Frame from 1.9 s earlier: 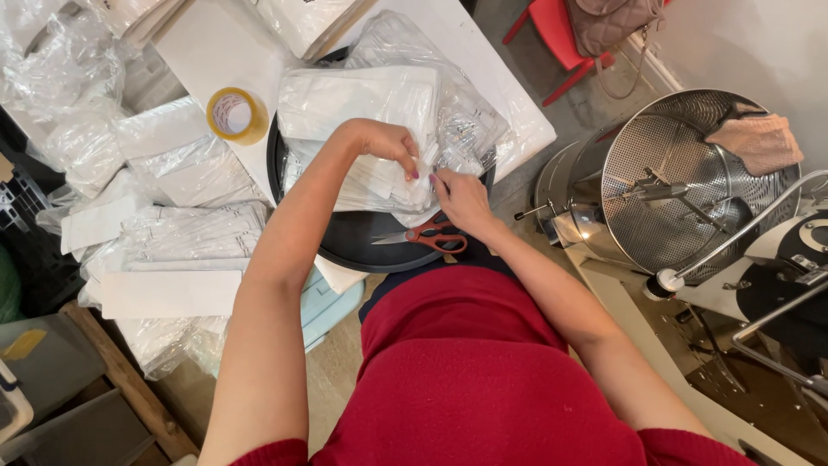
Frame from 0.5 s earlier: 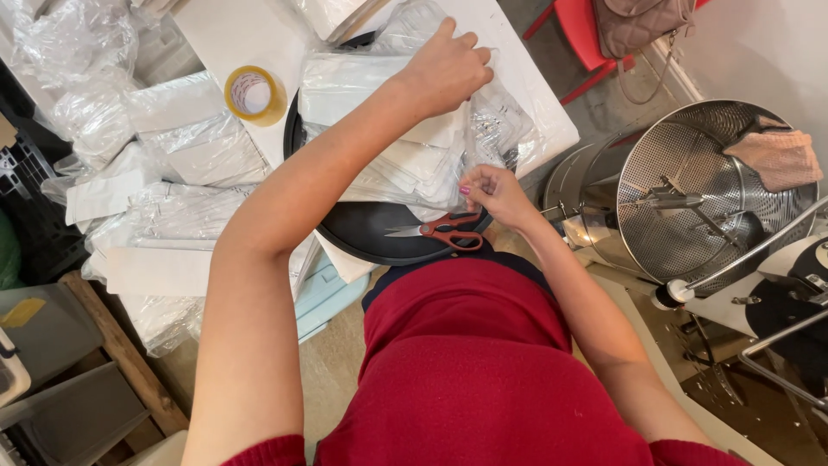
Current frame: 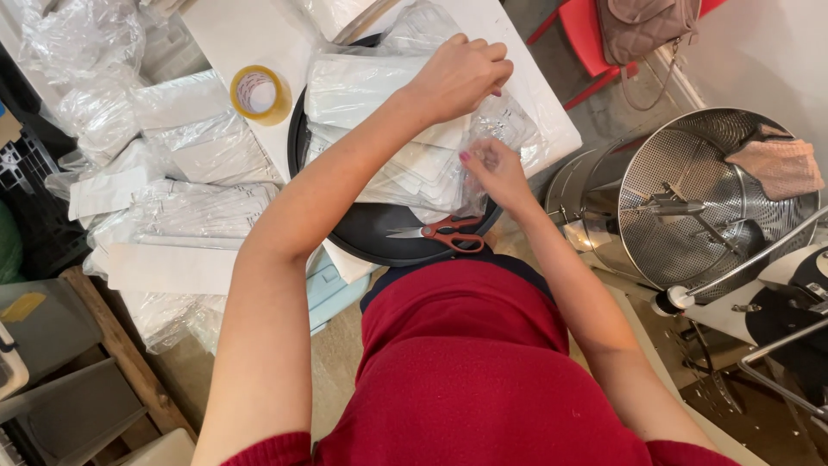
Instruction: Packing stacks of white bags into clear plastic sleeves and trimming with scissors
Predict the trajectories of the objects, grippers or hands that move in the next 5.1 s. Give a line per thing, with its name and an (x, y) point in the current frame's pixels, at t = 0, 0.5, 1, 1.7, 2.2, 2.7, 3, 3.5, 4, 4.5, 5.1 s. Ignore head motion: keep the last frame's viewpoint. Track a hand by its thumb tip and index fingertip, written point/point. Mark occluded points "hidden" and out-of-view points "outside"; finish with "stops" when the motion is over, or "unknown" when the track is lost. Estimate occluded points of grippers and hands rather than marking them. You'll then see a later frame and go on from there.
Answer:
stack of white bags: (386, 132) (387, 126) (392, 126) (395, 130) (383, 134) (337, 141) (330, 164) (409, 156) (405, 162) (402, 149) (399, 138)
clear plastic sleeve: (408, 132) (405, 127) (412, 128) (408, 131) (392, 134) (347, 139) (345, 149) (415, 149) (417, 157) (413, 145) (424, 131)
left hand: (496, 83)/(492, 82) (454, 149)/(446, 130) (460, 193)/(459, 194) (402, 214)/(400, 221) (388, 189)/(395, 180) (317, 168)/(334, 184) (267, 130)/(280, 164) (383, 86)/(403, 103) (412, 180)/(418, 203) (363, 122)/(377, 139) (440, 123)/(438, 115)
right hand: (458, 156)/(463, 156) (472, 182)/(472, 197) (508, 134)/(512, 122) (489, 113)/(499, 85) (471, 134)/(435, 121) (397, 150)/(367, 145) (426, 110)/(397, 119) (499, 133)/(482, 128) (516, 144)/(487, 135) (515, 132)/(489, 125) (533, 139)/(541, 126)

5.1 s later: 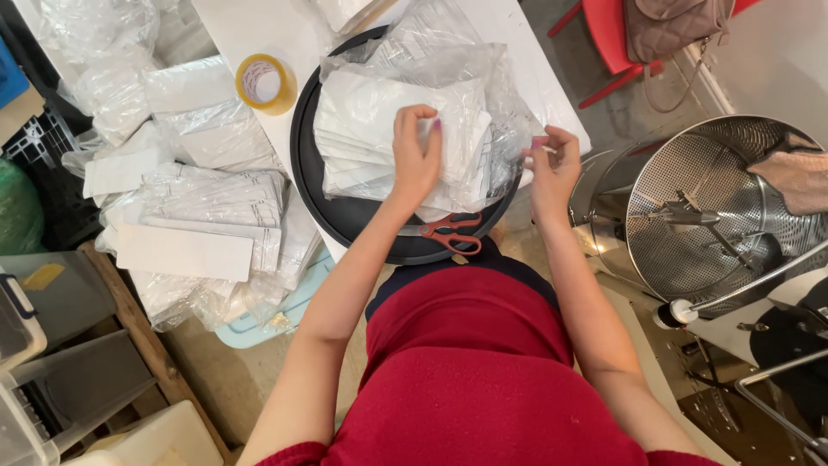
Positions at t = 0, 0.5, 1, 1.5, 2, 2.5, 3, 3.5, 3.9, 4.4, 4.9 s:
left hand: (437, 122)/(434, 113) (484, 161)/(475, 136) (483, 163)/(486, 152) (494, 156)/(494, 155) (508, 164)/(514, 161) (512, 165)/(517, 160) (442, 167)/(457, 152) (465, 185)/(475, 173) (474, 178)/(467, 178) (449, 187)/(451, 188) (460, 182)/(463, 182)
right hand: (533, 142)/(543, 129) (483, 121)/(485, 124) (479, 109)/(480, 111) (489, 114)/(490, 118) (489, 133)/(499, 136) (522, 123)/(530, 144) (499, 154)/(494, 159) (485, 169)/(485, 174) (489, 174)/(486, 177) (506, 163)/(502, 168) (498, 186)/(493, 194)

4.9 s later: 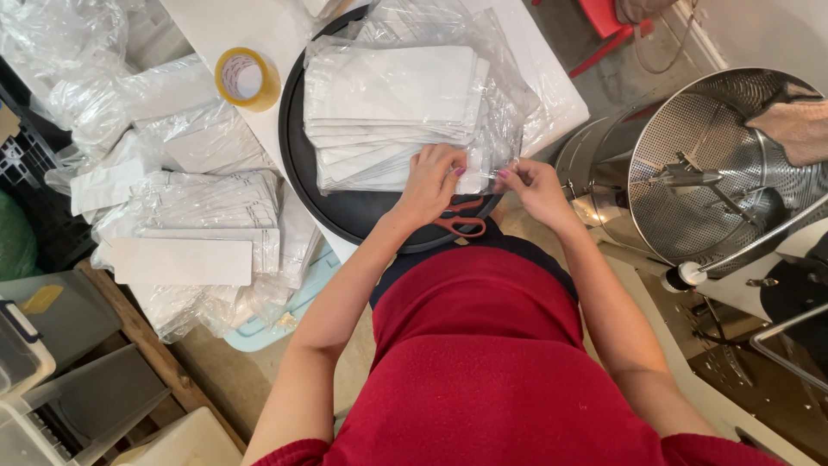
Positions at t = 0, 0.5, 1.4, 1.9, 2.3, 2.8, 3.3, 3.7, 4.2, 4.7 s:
left hand: (461, 168)/(463, 168) (465, 164)/(469, 166) (441, 170)/(444, 163) (477, 183)/(467, 168) (465, 169)/(466, 167) (426, 171)/(425, 176) (461, 177)/(459, 180) (460, 176)/(459, 181) (467, 175)/(463, 179) (481, 169)/(480, 168)
right hand: (499, 169)/(495, 177) (497, 153)/(487, 162) (514, 151)/(494, 157) (516, 157)/(497, 166) (516, 157)/(497, 167) (520, 157)/(501, 169) (561, 156)/(536, 162) (526, 148)/(513, 153) stops

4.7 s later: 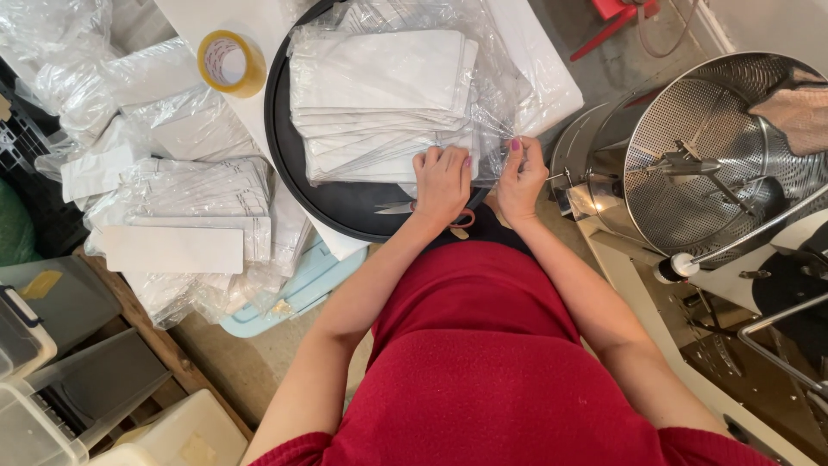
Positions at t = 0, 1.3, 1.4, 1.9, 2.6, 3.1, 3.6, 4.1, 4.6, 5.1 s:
stack of white bags: (382, 104) (382, 104) (382, 104) (378, 112) (375, 113) (365, 116) (337, 137) (312, 146) (327, 151) (313, 150)
clear plastic sleeve: (405, 104) (403, 102) (404, 102) (394, 109) (396, 109) (376, 113) (344, 147) (310, 157) (324, 156) (317, 155)
left hand: (468, 159)/(467, 158) (459, 181)/(452, 150) (447, 180)/(440, 154) (347, 156)/(337, 147) (348, 173)/(348, 173) (374, 178)/(392, 194) (317, 182)/(331, 172) (306, 185)/(284, 165) (308, 176)/(278, 161) (301, 179)/(270, 172)
right hand: (518, 140)/(507, 143) (519, 142)/(510, 146) (518, 142)/(508, 147) (480, 179)/(482, 181) (514, 114)/(511, 123) (390, 150)/(386, 156) (275, 236)/(281, 238) (323, 255)/(323, 252) (372, 225)/(365, 209) (309, 203)/(342, 132)

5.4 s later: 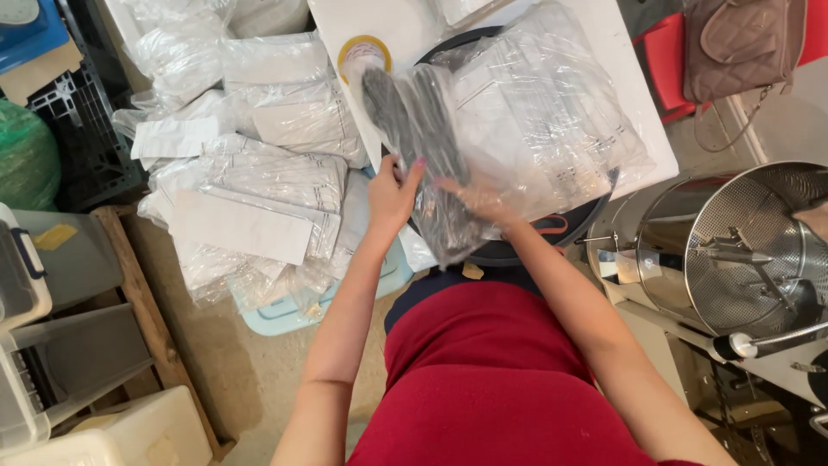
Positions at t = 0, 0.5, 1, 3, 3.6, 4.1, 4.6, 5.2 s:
stack of white bags: (424, 155) (438, 141) (439, 141) (470, 198) (462, 178) (464, 175) (448, 171) (445, 172)
clear plastic sleeve: (442, 160) (441, 146) (435, 143) hidden (367, 212) stops
left hand: (415, 165)/(399, 159) (394, 135)/(401, 144) (416, 163)/(412, 160) unknown
right hand: (420, 180)/(450, 144) (417, 183)/(469, 117) (424, 161)/(478, 126) (477, 203)/(488, 197) (470, 186)/(488, 175) (474, 181)/(491, 170) (446, 180)/(472, 172) (472, 183)/(469, 160)

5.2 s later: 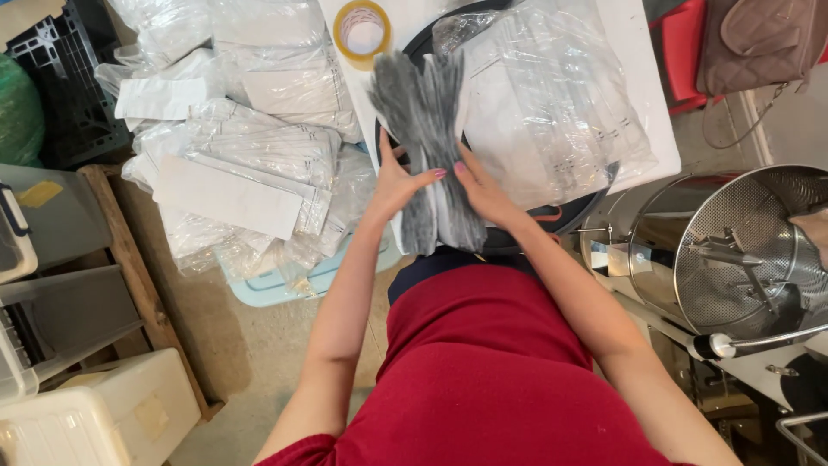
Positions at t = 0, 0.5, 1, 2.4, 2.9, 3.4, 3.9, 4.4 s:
stack of white bags: (430, 153) (442, 151) (450, 153) stops
left hand: (452, 170)/(383, 127) (457, 160)/(390, 131) (478, 152)/(400, 115) stops
right hand: (457, 166)/(456, 141) (480, 154)/(473, 141) (488, 166)/(476, 148) (471, 173)/(474, 148) (470, 173)/(474, 150) (477, 180)/(476, 154) (480, 173)/(476, 155) (476, 170)/(474, 161)

